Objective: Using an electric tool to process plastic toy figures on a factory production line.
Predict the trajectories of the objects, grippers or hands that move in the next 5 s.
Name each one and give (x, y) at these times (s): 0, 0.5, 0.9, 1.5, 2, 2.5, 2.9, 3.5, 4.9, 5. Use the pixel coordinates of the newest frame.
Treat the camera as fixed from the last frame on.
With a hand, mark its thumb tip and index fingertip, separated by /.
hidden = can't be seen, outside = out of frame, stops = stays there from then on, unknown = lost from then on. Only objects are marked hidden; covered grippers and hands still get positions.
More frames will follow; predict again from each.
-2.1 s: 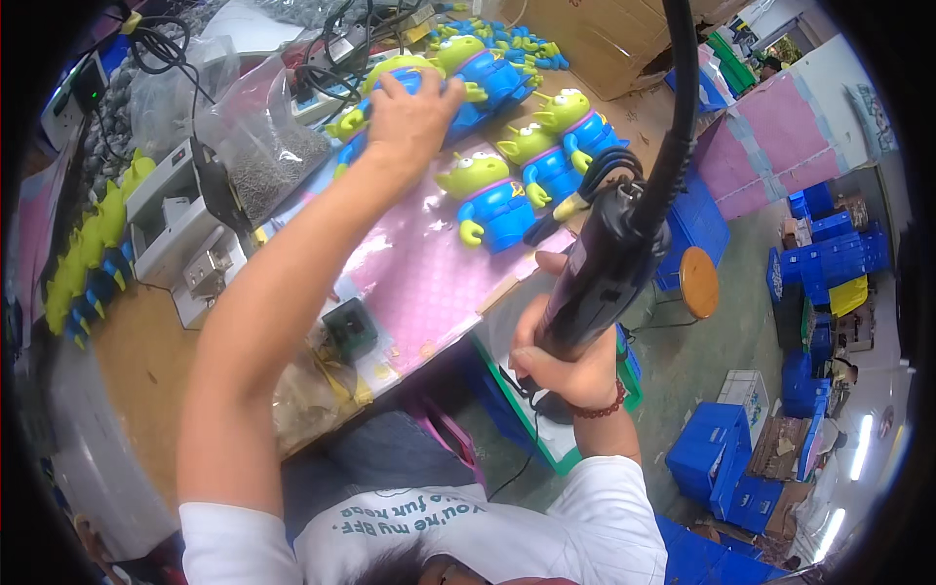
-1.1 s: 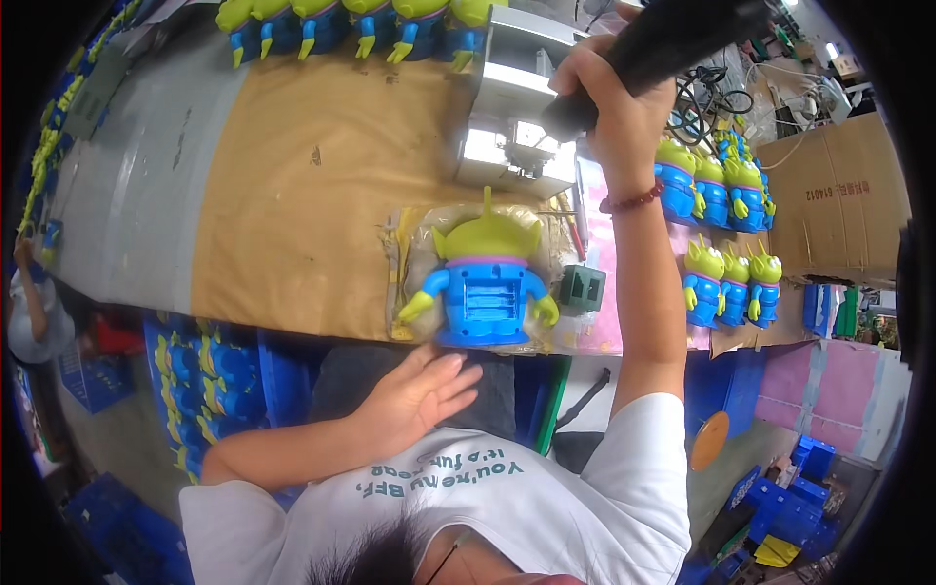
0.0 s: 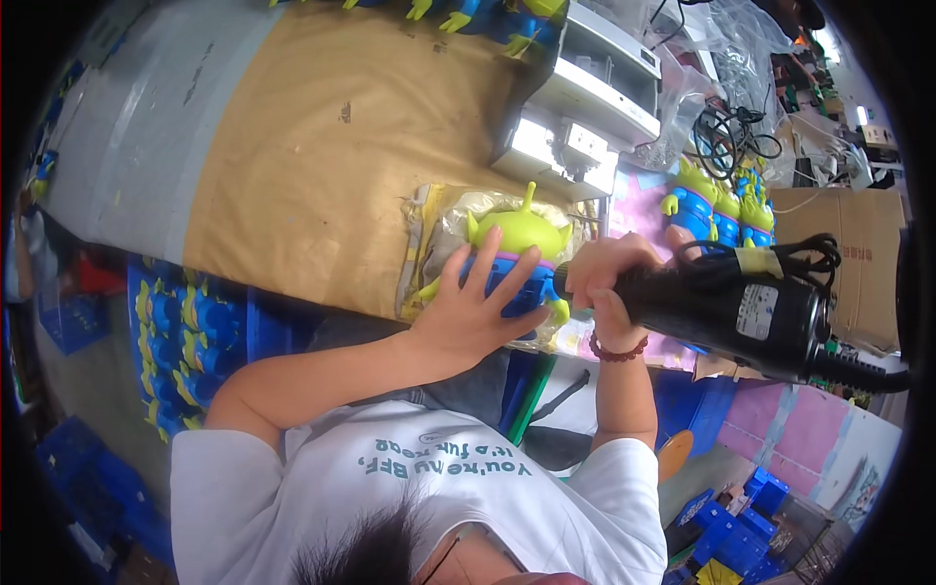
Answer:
black electric screwdriver: (709, 307) (724, 280) (692, 66) (670, 260) (657, 300) (750, 213) (702, 100) (704, 373) (737, 209) (715, 300)
green and blue alien toy: (515, 263) (511, 267) (508, 274) (500, 272) (493, 269) (509, 272) (511, 274) (513, 276) (508, 273) (506, 273)
left hand: (510, 320)/(545, 310) (489, 319)/(535, 294) (458, 321)/(456, 250) (464, 326)/(457, 254) (467, 326)/(457, 253) (464, 324)/(455, 253) stops
right hand: (578, 293)/(596, 276) (620, 278)/(631, 267) (640, 73)/(645, 77) (556, 248)/(690, 109) (508, 280)/(521, 254) (700, 177)/(795, 114) (648, 107)/(664, 80) (584, 352)/(649, 280) (663, 214)/(716, 107) (594, 308)/(686, 169)

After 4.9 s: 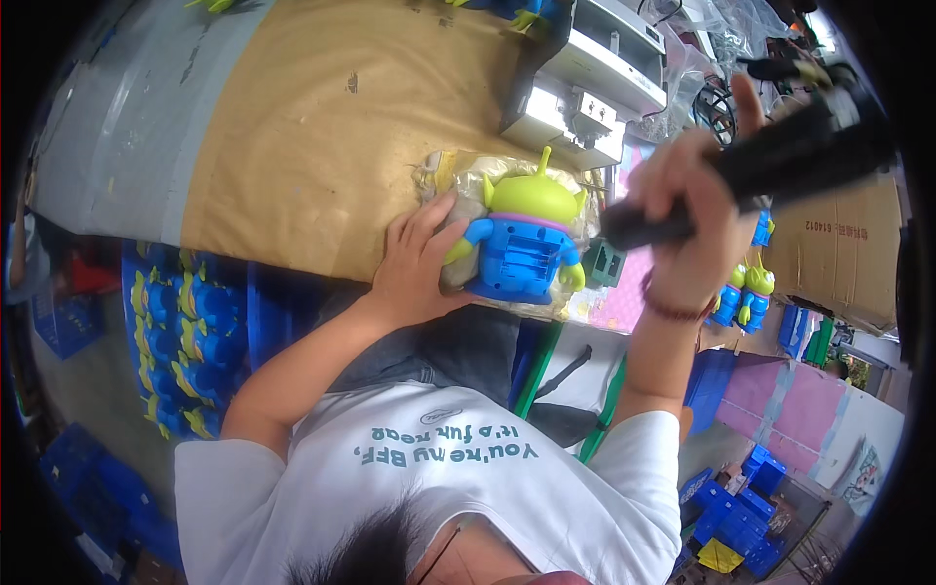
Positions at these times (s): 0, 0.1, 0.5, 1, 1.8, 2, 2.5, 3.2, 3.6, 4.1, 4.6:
black electric screwdriver: (753, 168) (742, 248) (679, 339) (674, 339) (765, 318) (763, 298) (744, 250) (754, 274) (767, 372) (734, 375) (747, 379)
green and blue alien toy: (525, 238) (522, 239) (518, 236) (514, 233) outside (506, 13) (502, 23) stops
left hand: (473, 290)/(466, 221) (475, 291)/(465, 222) (477, 291)/(469, 222) (476, 294)/(467, 223) (466, 44)/(432, 30) (508, 61)/(473, 40) outside outside (698, 68)/(738, 73) (746, 218)/(751, 218) (773, 192)/(781, 190)
right hand: (690, 169)/(729, 78) (633, 255)/(706, 131) (536, 323)/(552, 306) (528, 326)/(537, 312) (753, 318)/(775, 270) (743, 298)/(768, 247) (728, 246)/(743, 205) (725, 273)/(740, 243) (725, 353)/(763, 325) (692, 373)/(708, 346) (701, 374)/(712, 383)

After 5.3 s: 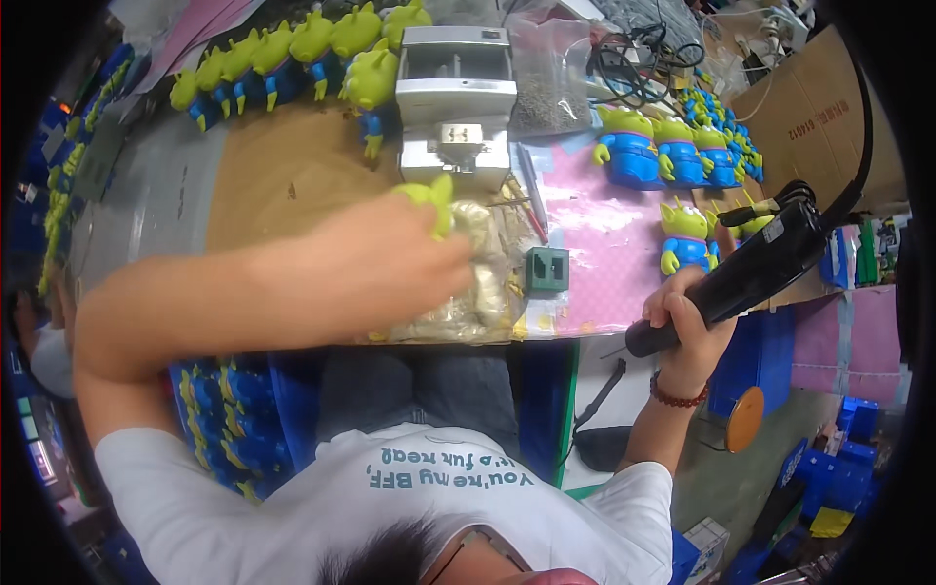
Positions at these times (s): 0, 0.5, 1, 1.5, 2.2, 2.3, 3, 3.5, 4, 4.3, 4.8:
black electric screwdriver: (739, 278) (613, 73) (480, 52) (546, 158) (550, 231) (546, 233) (509, 38) (446, 152) (421, 226) (402, 210) (412, 204)
green and blue alien toy: (427, 219) (439, 274) (449, 266) (449, 263) (450, 265) (450, 265) (448, 264) (444, 271) stops
left hand: (407, 290)/(423, 275) (496, 324)/(505, 305) (458, 313)/(484, 290) (465, 315)/(486, 289) (475, 314)/(486, 292) (477, 314)/(485, 293) (458, 317)/(482, 289) (432, 331)/(389, 273) stops
right hand: (671, 295)/(714, 231) (504, 93)/(564, 6) (445, 72)/(446, 76) (457, 201)/(524, 72) (458, 266)/(467, 259) (454, 267)/(463, 260) (460, 58)/(463, 58) (379, 171)/(470, 26) (381, 268)/(396, 253) (371, 261)/(388, 245) (375, 261)/(385, 241)

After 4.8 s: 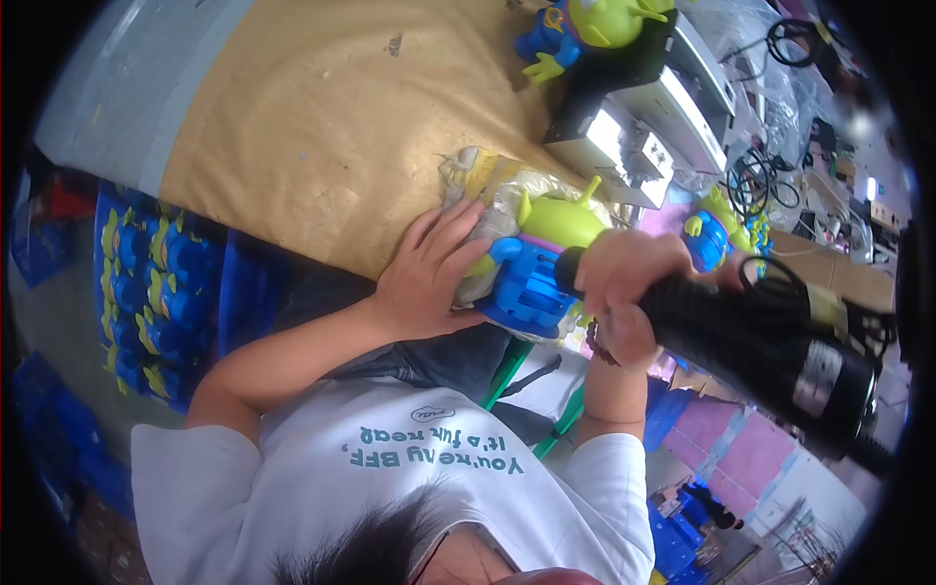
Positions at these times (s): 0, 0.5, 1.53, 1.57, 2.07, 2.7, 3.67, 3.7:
black electric screwdriver: (739, 344) (794, 147) (708, 443) (708, 443) (816, 207) (733, 444) (787, 480) (787, 473)
green and blue alien toy: (541, 265) (547, 267) (545, 266) (546, 265) (547, 267) (549, 265) (602, 300) (613, 312)
left hand: (483, 311)/(493, 240) (482, 308)/(492, 242) (480, 306)/(493, 246) (481, 306)/(494, 246) (481, 308)/(491, 243) (489, 308)/(498, 244) (543, 334)/(530, 304) (549, 350)/(543, 320)
right hand: (606, 310)/(632, 295) (753, 113)/(770, 116) (611, 417)/(633, 408) (611, 417)/(632, 408) (777, 161)/(823, 145) (650, 461)/(793, 334) (764, 497)/(831, 436) (774, 495)/(837, 435)

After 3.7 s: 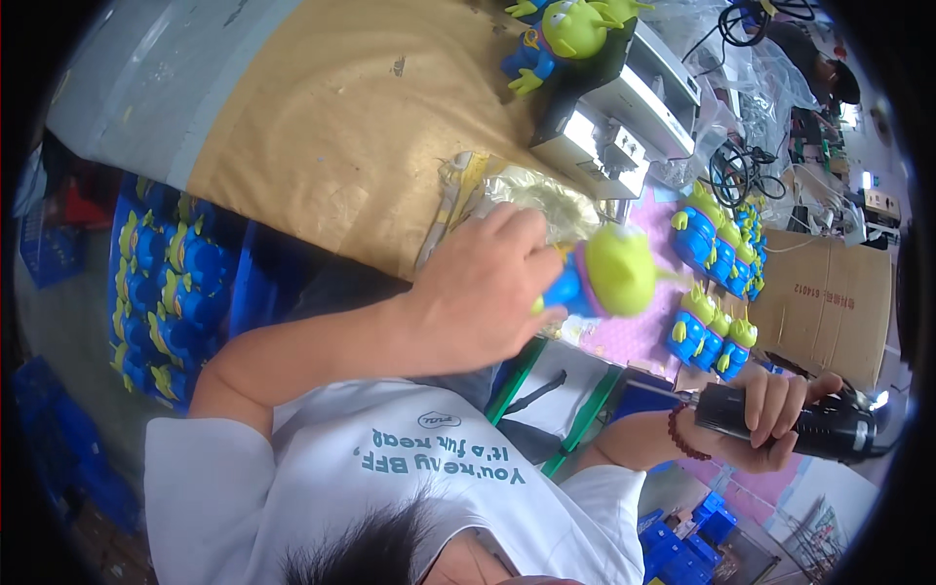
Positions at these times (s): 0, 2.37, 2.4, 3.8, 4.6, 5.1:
black electric screwdriver: (797, 421) (704, 377) (698, 381) (792, 381) (719, 117) (760, 274)
green and blue alien toy: (736, 347) (736, 347) (736, 347) (534, 240) (539, 249) (543, 248)
left hand: (541, 316)/(534, 285) (725, 304)/(740, 309) (725, 317)/(738, 320) (501, 300)/(514, 262) (537, 305)/(570, 300) (537, 313)/(574, 299)
right hand: (788, 446)/(842, 373) (661, 403)/(690, 353) (657, 404)/(687, 352) (772, 377)/(810, 326) (683, 99)/(688, 98) (704, 264)/(747, 202)

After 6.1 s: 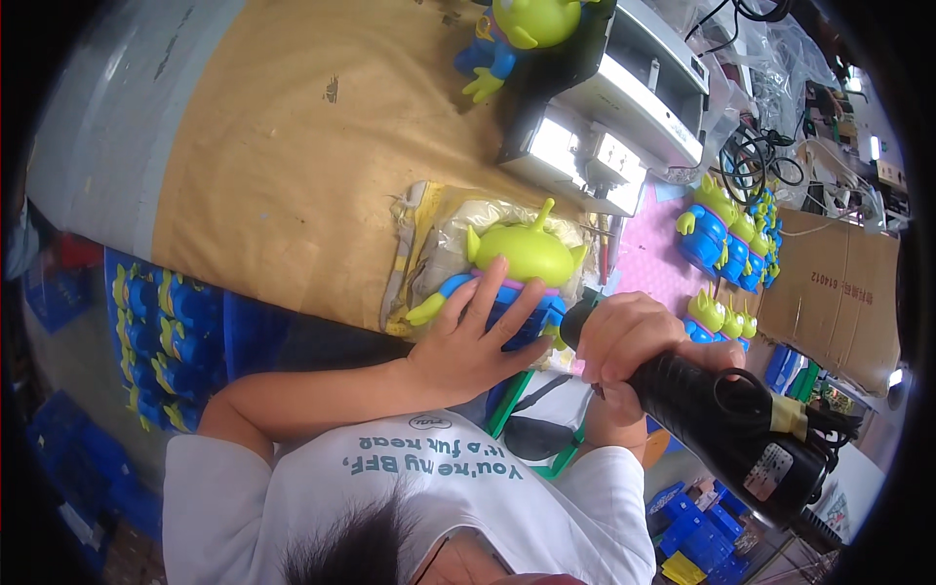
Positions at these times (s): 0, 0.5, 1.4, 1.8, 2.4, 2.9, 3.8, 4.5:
black electric screwdriver: (709, 412) (809, 296) (716, 405) (650, 407) (679, 396) (761, 123) (718, 501) (697, 526)
green and blue alien toy: (513, 281) (521, 298) (508, 293) (502, 292) (503, 294) (514, 296) stops
left hand: (521, 352)/(543, 333) (491, 380)/(511, 323) (453, 316)/(459, 264) (452, 316)/(461, 266) (461, 350)/(457, 277) (463, 344)/(461, 287) (518, 389)/(519, 380) (518, 395)/(506, 387)
right hand: (588, 393)/(743, 362) (781, 260)/(875, 220) (611, 394)/(741, 256) (511, 374)/(702, 301) (515, 368)/(582, 323) (711, 94)/(749, 71) (669, 522)/(803, 402) (642, 539)/(783, 453)

